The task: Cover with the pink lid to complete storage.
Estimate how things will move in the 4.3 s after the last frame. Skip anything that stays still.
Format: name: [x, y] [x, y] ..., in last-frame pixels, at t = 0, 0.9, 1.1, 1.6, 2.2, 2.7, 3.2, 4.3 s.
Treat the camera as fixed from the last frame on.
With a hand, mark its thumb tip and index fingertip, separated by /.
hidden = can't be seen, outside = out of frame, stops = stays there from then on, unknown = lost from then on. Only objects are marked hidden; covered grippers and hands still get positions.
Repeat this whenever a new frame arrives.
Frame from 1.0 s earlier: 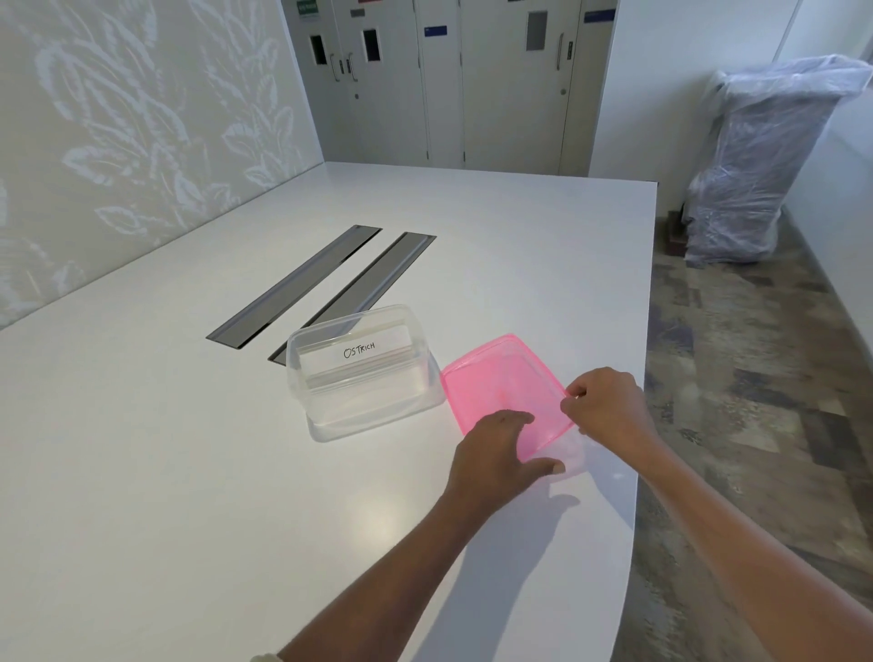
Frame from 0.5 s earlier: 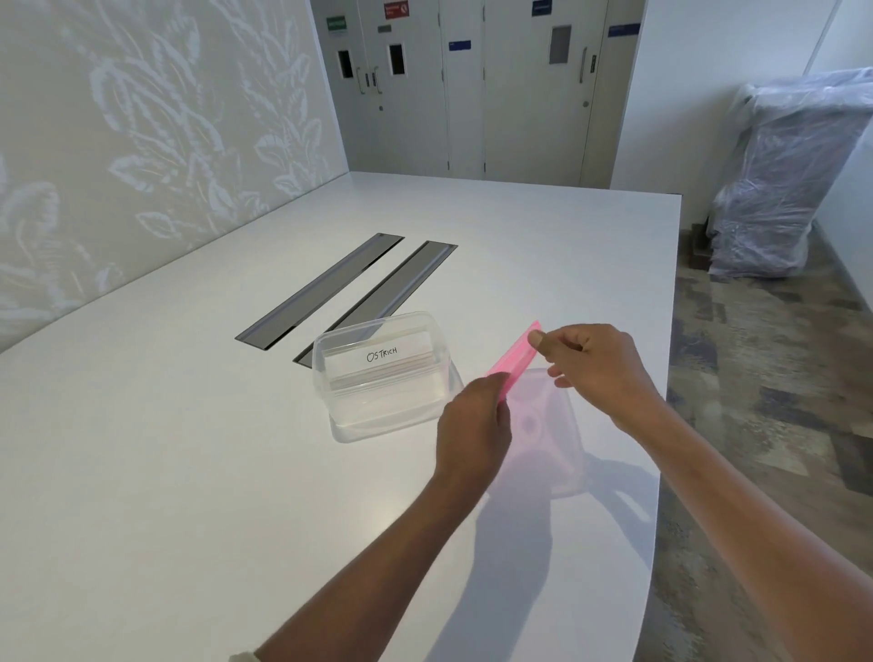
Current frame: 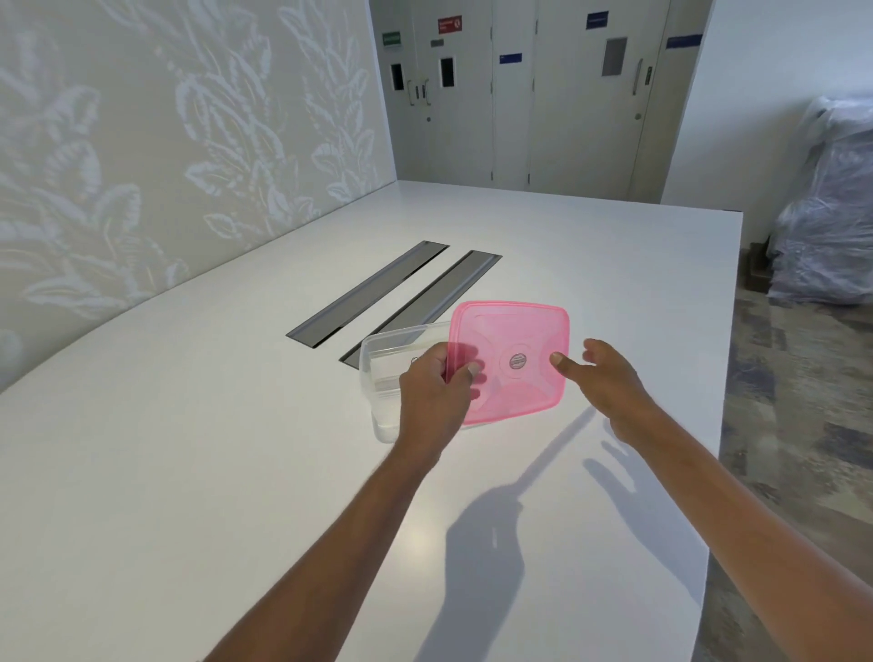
pink plastic lid: [509, 360] [432, 340] [427, 342] [425, 353] stops
left hand: [473, 366]/[475, 355] [358, 340]/[363, 325] [356, 345]/[356, 337] [358, 356]/[360, 352] [359, 359]/[358, 355] [358, 358]/[358, 352] [359, 355]/[359, 353] [367, 323]/[365, 339]
right hand: [556, 351]/[584, 342] [498, 330]/[500, 324] [491, 332]/[492, 328] [481, 341]/[485, 342] [484, 346]/[484, 343] [481, 345]/[483, 339] stops

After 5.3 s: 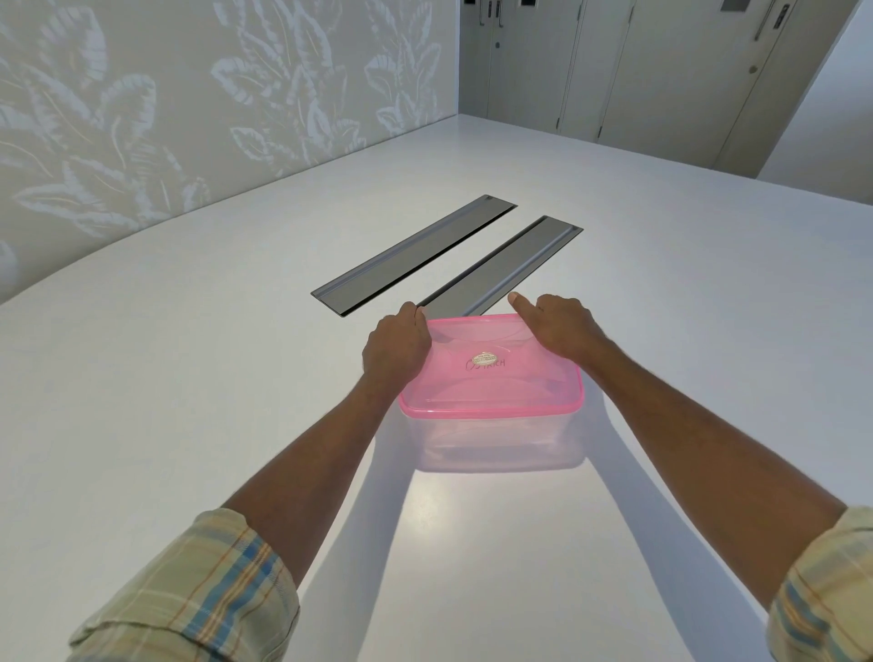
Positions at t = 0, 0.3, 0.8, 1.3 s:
left hand: [412, 311]/[411, 330] [411, 310]/[408, 332] [406, 310]/[405, 329] [439, 335]/[421, 318]
right hand: [518, 294]/[540, 328] [533, 295]/[538, 322] [528, 300]/[537, 324] [505, 326]/[518, 323]

